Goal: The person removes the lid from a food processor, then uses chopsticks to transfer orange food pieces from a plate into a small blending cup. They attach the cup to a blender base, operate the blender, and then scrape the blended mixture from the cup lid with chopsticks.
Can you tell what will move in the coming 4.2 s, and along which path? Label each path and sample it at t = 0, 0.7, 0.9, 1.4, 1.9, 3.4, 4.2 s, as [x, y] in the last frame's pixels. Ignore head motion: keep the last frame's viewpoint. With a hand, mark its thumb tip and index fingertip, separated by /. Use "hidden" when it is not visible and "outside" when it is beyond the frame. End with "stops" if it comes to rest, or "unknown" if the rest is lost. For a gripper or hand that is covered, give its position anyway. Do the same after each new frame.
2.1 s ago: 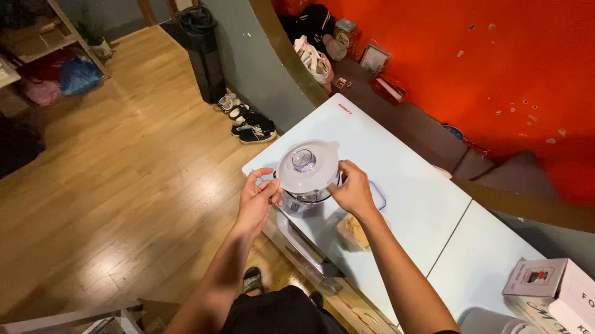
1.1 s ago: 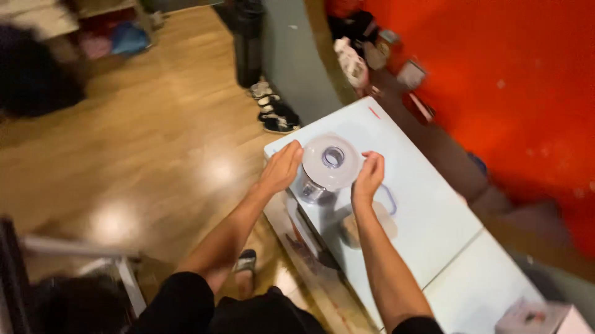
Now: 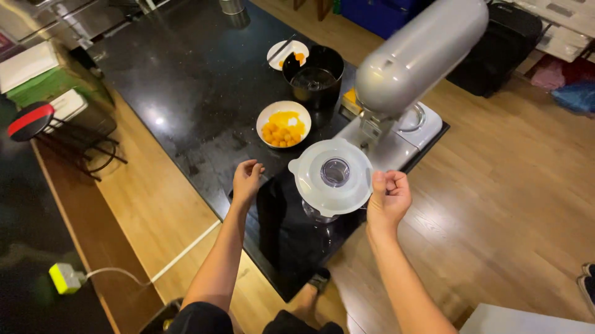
clear blender jug with white lid: [331, 182] [300, 181] [300, 181] [300, 181] hidden hidden hidden
white plate of orange yolks with yellow smear: [284, 125] [268, 127] [266, 122] [208, 64] [283, 93] [536, 328] outside
left hand: [258, 163]/[255, 160] [259, 146]/[263, 152] [253, 142]/[258, 149] [190, 87]/[196, 101] [243, 105]/[248, 103] [497, 291]/[489, 287] outside
right hand: [379, 173]/[384, 178] [359, 195]/[356, 194] [364, 221]/[363, 219] [382, 237]/[379, 238] [391, 246]/[384, 244] outside outside

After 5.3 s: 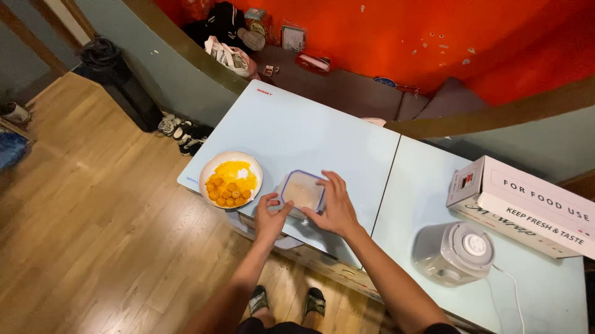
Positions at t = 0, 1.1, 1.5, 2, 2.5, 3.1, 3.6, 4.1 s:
white plate of orange yolks with yellow smear: [231, 179] [231, 179] [231, 179] [231, 179] [233, 173] [237, 197] [309, 210] [341, 202]
square clear plastic food container: [302, 197] [300, 196] [300, 193] [295, 175] [294, 142] stops
blue-rimmed square container lid: [303, 190] [300, 191] [301, 189] [295, 171] [294, 135] stops
left hand: [291, 203]/[275, 195] [287, 200]/[280, 189] [284, 192]/[280, 182] [245, 208]/[242, 210] [223, 199]/[226, 200] [225, 226]/[229, 225] [285, 225]/[286, 228] [323, 219]/[323, 223]
right hand: [305, 210]/[319, 185] [290, 212]/[307, 177] [292, 224]/[309, 174] [304, 194]/[281, 153] [285, 200]/[288, 176] [338, 263]/[342, 257] [340, 277]/[342, 270] [399, 313]/[400, 307]

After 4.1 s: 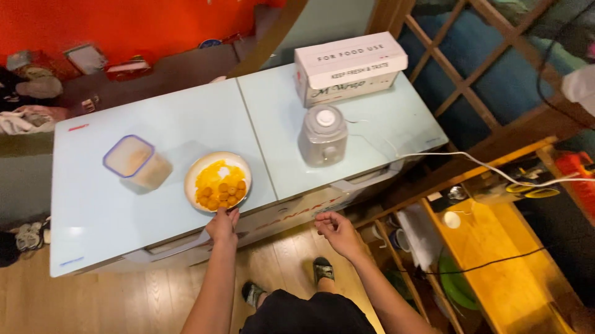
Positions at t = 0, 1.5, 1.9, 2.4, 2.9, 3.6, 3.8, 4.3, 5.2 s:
small clear blending cup: hidden outside [569, 258] [387, 204] [275, 245] [233, 236] [249, 217] [251, 195] [202, 216]
round white blade lid: hidden outside outside [435, 183] [263, 235] [203, 234] [234, 205] [250, 177] [268, 136]
left hand: [222, 206]/[227, 209] [459, 223]/[458, 222] [427, 228]/[425, 221] [386, 235]/[386, 184] [286, 273]/[280, 220] [252, 254]/[224, 211] [267, 232]/[236, 197] [258, 204]/[228, 177] [228, 218]/[183, 215]
right hand: [317, 225]/[317, 220] [590, 263]/outside [562, 262]/[585, 267] [408, 208]/[406, 188] [285, 244]/[274, 226] [239, 232]/[240, 214] [255, 213]/[256, 198] [249, 184]/[260, 181] [279, 135]/[271, 135]

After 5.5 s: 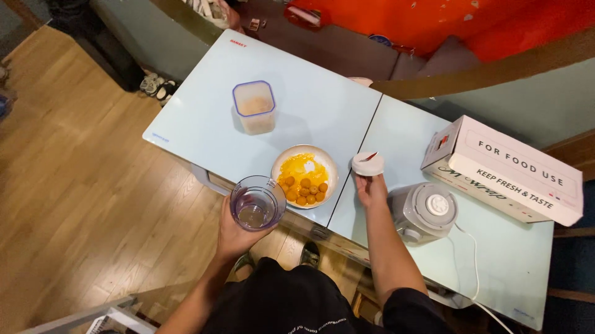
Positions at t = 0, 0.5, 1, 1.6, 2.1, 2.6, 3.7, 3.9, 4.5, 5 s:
small clear blending cup: [257, 203] [245, 202] [244, 198] [237, 209] [240, 200] [139, 235] outside outside outside outside
left hand: [274, 224]/[245, 190] [266, 224]/[238, 193] [262, 220]/[233, 192] [254, 227]/[230, 199] [258, 223]/[227, 194] [178, 250]/[113, 237] outside outside outside outside
right hand: [373, 168]/[372, 163] [359, 175]/[370, 169] [340, 185]/[342, 192] [330, 195]/[324, 204] [312, 195]/[309, 197] [199, 172]/[205, 186] outside outside outside outside

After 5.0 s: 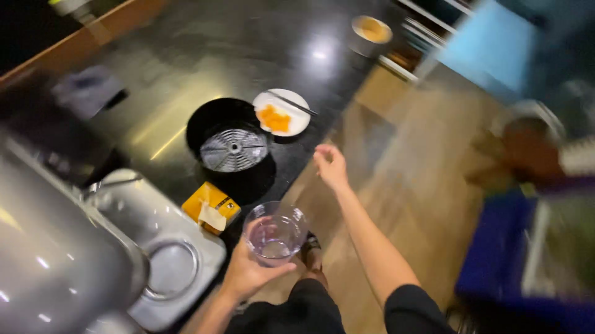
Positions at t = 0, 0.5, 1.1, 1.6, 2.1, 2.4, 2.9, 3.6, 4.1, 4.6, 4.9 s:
small clear blending cup: [275, 234] [219, 262] outside outside outside outside outside outside outside outside outside
pair of black chopsticks: [292, 102] [252, 87] outside outside outside outside outside outside outside outside outside
left hand: [291, 266]/[269, 216] [251, 277]/[203, 258] outside outside outside outside outside outside outside outside outside
right hand: [316, 148]/[317, 144] [273, 102]/[279, 102] outside outside outside outside outside outside outside outside outside

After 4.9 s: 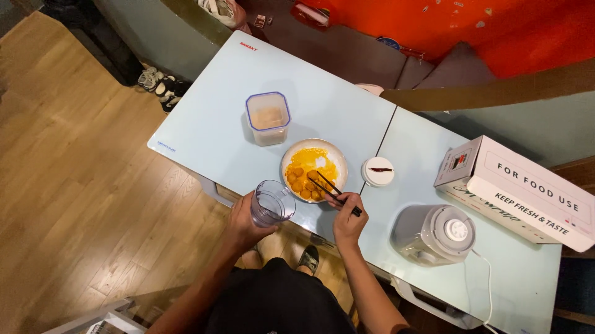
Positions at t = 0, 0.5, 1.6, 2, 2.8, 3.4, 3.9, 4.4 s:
small clear blending cup: [272, 203] [271, 202] [267, 198] [270, 196] [267, 190] stops
pair of black chopsticks: [335, 192] [336, 191] [334, 192] [332, 198] [333, 182] [336, 180] [338, 193] [340, 189]
left hand: [275, 229]/[258, 189] [274, 229]/[257, 190] [270, 223]/[251, 186] [270, 218]/[253, 183] [268, 216]/[249, 179] stops
right hand: [353, 194]/[340, 199] [353, 193]/[339, 197] [358, 194]/[343, 197] [365, 194]/[341, 199] [357, 178]/[339, 183] [371, 176]/[349, 182] [365, 182]/[345, 192] [373, 183]/[351, 190]

